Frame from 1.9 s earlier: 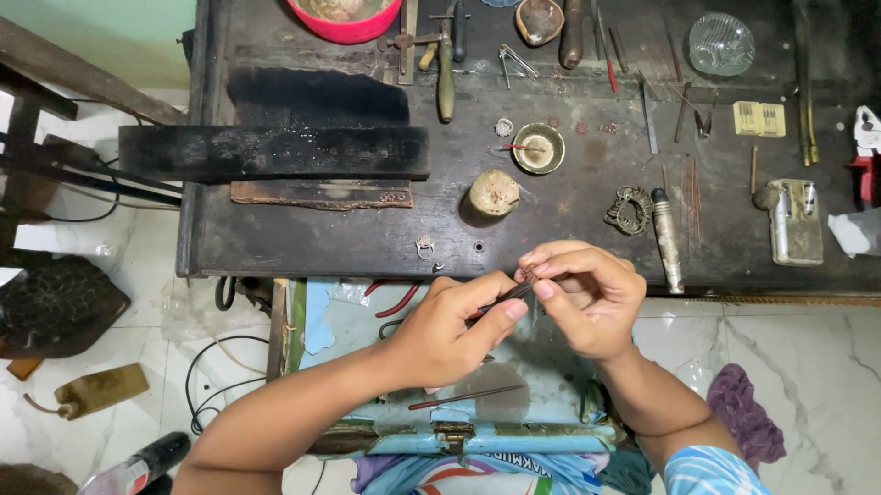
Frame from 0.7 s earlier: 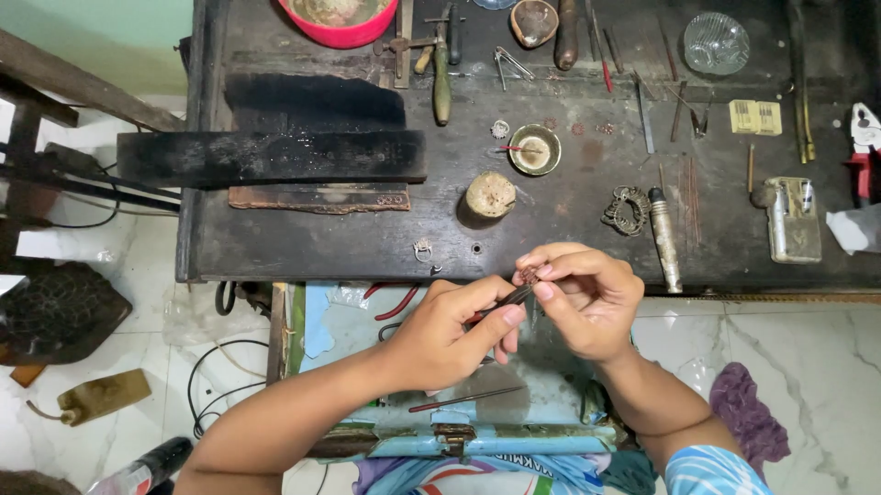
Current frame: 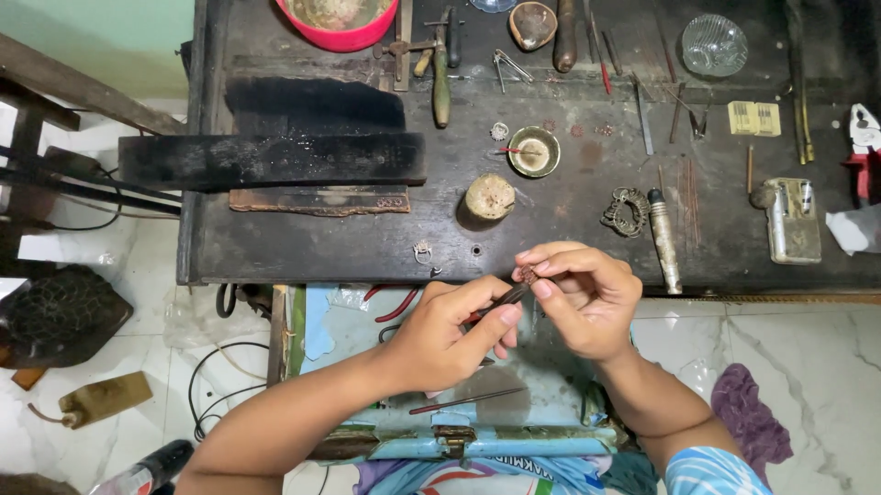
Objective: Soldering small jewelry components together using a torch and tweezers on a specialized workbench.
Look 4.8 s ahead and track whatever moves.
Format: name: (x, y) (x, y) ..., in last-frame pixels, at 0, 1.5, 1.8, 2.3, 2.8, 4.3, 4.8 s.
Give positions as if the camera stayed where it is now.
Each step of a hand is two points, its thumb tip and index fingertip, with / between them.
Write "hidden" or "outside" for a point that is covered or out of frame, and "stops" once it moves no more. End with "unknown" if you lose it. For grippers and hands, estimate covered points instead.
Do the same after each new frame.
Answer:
small copper jewelry piece: (527, 275) (534, 264) (531, 278) (532, 280) (539, 262) (548, 231) (518, 245)
red-handled needle-nose pliers: (497, 304) (477, 306) (473, 317) (482, 317) (483, 289) hidden (455, 253)
left hand: (513, 307)/(520, 325) (512, 291)/(519, 263) (517, 300)/(521, 270) (518, 304)/(524, 279) (509, 282)/(515, 256) (500, 282)/(511, 278) (489, 254)/(496, 253)
right hand: (533, 282)/(539, 275) (538, 269)/(542, 260) (535, 284)/(536, 271) (537, 285)/(537, 272) (544, 270)/(544, 258) (550, 242)/(557, 227) (519, 257)/(529, 239)

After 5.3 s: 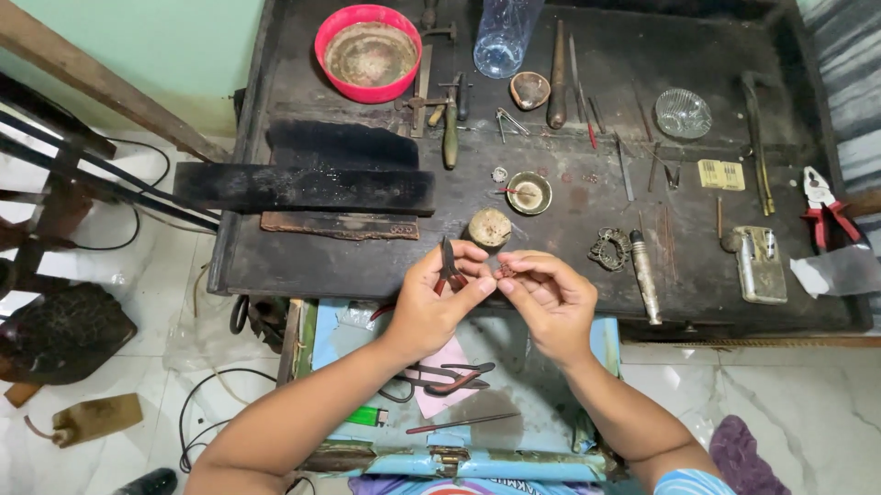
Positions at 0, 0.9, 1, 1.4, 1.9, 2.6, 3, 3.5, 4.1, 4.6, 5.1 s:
small copper jewelry piece: (504, 271) (528, 270) (527, 271) (529, 269) (529, 271) (519, 288) (517, 293) stops
red-handled needle-nose pliers: (447, 271) hidden hidden hidden (498, 289) (484, 306) (484, 310) (485, 309) (486, 313) stops
left hand: (492, 280)/(485, 254) (501, 299)/(513, 270) (498, 297)/(508, 268) (498, 296)/(508, 267) (497, 294)/(506, 270) (504, 305)/(514, 318) (508, 310)/(513, 329) (508, 308)/(512, 327) (507, 313)/(517, 326) (511, 322)/(518, 337) (511, 321)/(518, 338)
right hand: (504, 281)/(513, 268) (528, 277)/(538, 263) (527, 278)/(538, 265) (527, 279)/(538, 264) (526, 281)/(536, 267) (523, 293)/(524, 288) (522, 297)/(524, 293) (521, 294)/(524, 292) (523, 301)/(529, 296) stops

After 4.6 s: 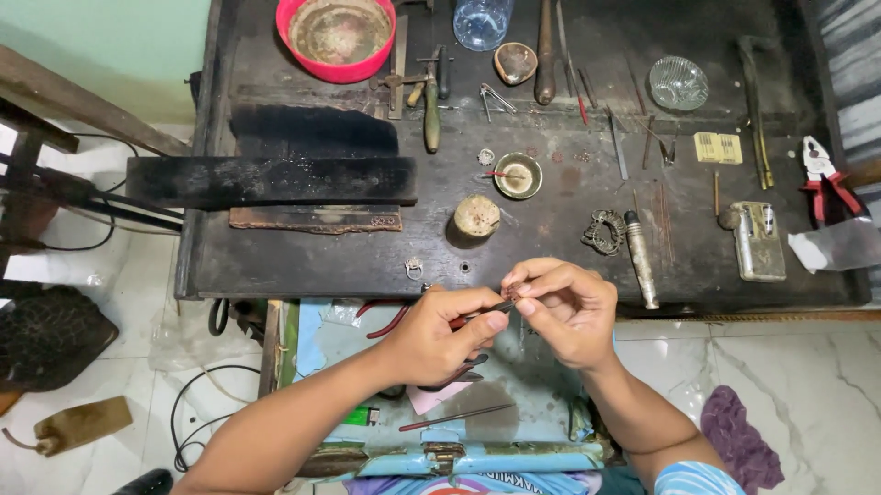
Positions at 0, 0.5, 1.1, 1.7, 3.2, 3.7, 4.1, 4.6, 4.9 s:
small copper jewelry piece: (512, 292) (513, 289) (513, 290) (508, 299) (501, 306) stops
red-handled needle-nose pliers: (478, 313) (479, 313) (481, 317) (461, 313) (464, 325) (465, 325) (465, 325) (466, 327) (460, 324)
left hand: (502, 319)/(510, 335) (502, 318)/(509, 335) (504, 321)/(506, 345) (495, 305)/(496, 290) (493, 306)/(495, 309) (494, 306)/(497, 311) (493, 305)/(496, 310) (491, 306)/(496, 313) (491, 304)/(494, 304)
right hand: (517, 301)/(522, 296) (515, 299)/(521, 294) (516, 300)/(523, 293) (513, 305)/(518, 295) (505, 317)/(506, 306) (505, 310)/(504, 306) (503, 309)/(504, 306) (503, 311)/(504, 308) (511, 305)/(509, 297)

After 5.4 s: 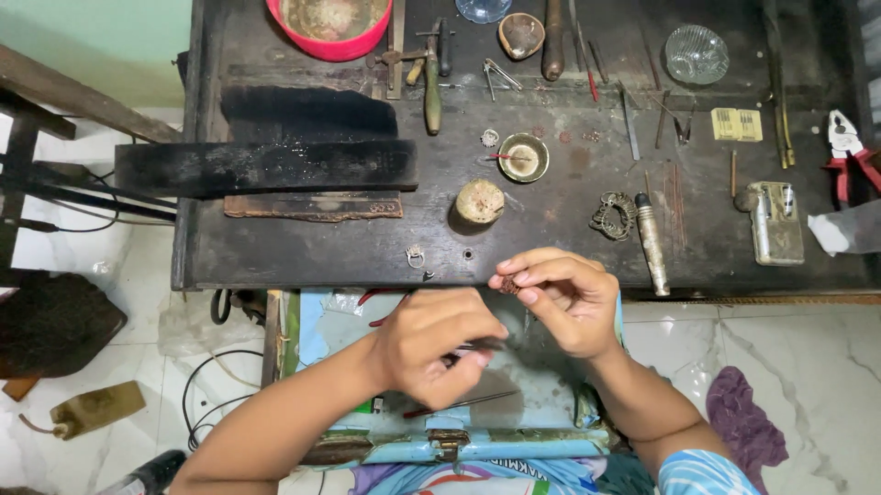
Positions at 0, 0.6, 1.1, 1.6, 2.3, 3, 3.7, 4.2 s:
small copper jewelry piece: (509, 285) (519, 287) (509, 295) (534, 262) (586, 206) (561, 216) (551, 224) (544, 232)
red-handled needle-nose pliers: (465, 351) (488, 367) stops
small green cup: (523, 158) (523, 158) (523, 158) (523, 158) (530, 160) (381, 241) (366, 253) (391, 254)
thin red-handled pick: (504, 157) (504, 157) (504, 157) (504, 157) (437, 201) (371, 244) (355, 277) hidden
left hand: (485, 345)/(500, 334) (507, 337)/(495, 329) (494, 298)/(495, 288) (478, 277)/(483, 262) (519, 192)/(520, 137) (384, 279)/(375, 213) (438, 261)/(430, 257) (434, 282)/(399, 238)
right hand: (521, 292)/(519, 287) (519, 298)/(532, 283) (508, 306)/(524, 284) (536, 272)/(550, 256) (591, 212)/(607, 196) (568, 223)/(584, 203) (558, 232)/(575, 211) (552, 240)/(566, 220)

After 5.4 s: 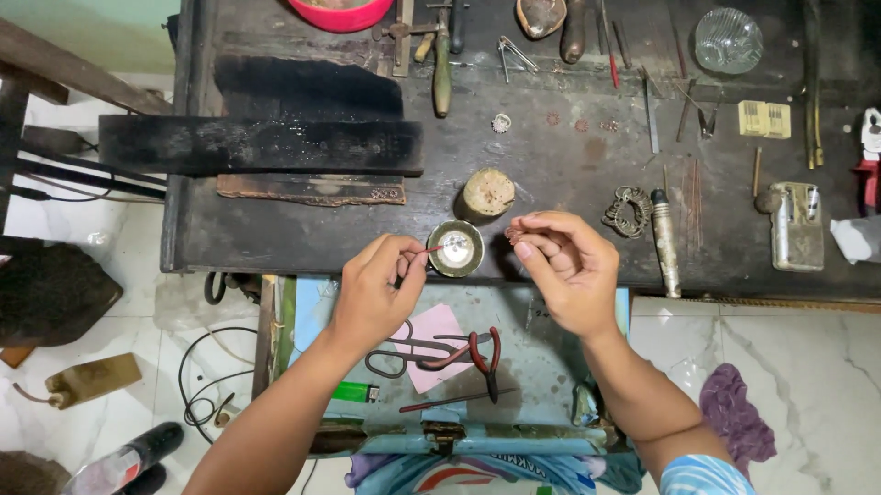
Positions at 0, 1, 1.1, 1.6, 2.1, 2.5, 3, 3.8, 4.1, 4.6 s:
small copper jewelry piece: (516, 234) (516, 233) (515, 233) (513, 234) (510, 234) (506, 239) (501, 273) (500, 279) stops
thin red-handled pick: (435, 249) (435, 245) (435, 244) (435, 243) (437, 243) (438, 243) (458, 280) stops
left hand: (423, 256)/(421, 255) (413, 252)/(413, 254) (414, 252)/(413, 255) (414, 252)/(413, 255) (417, 252)/(415, 255) (416, 252)/(416, 257) (426, 288)/(424, 293) stops
right hand: (521, 244)/(527, 223) (520, 243)/(525, 226) (519, 243)/(523, 226) (519, 240)/(522, 224) (514, 243)/(514, 225) (512, 245)/(509, 227) (504, 276)/(501, 259) (502, 281)/(500, 268) stops

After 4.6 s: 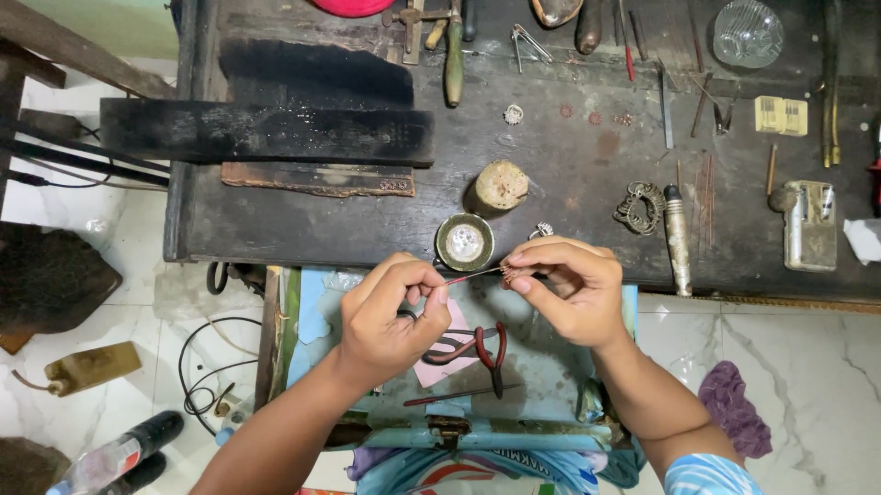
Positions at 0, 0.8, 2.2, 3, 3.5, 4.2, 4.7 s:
small copper jewelry piece: (511, 276) (510, 275) (509, 272) (507, 268) (518, 254) stops
thin red-handled pick: (468, 276) (469, 275) (469, 276) (466, 276) (451, 249) (448, 237) (450, 238)
left hand: (440, 280)/(437, 287) (440, 280)/(437, 287) (438, 282)/(437, 287) (437, 280)/(435, 285) (429, 253)/(428, 257) (426, 246)/(425, 249) (430, 245)/(428, 250)
right hand: (513, 277)/(517, 266) (513, 278)/(515, 266) (508, 277)/(512, 266) (507, 274)/(513, 266) (516, 262)/(523, 250) (529, 255)/(533, 239) (526, 254)/(529, 238)

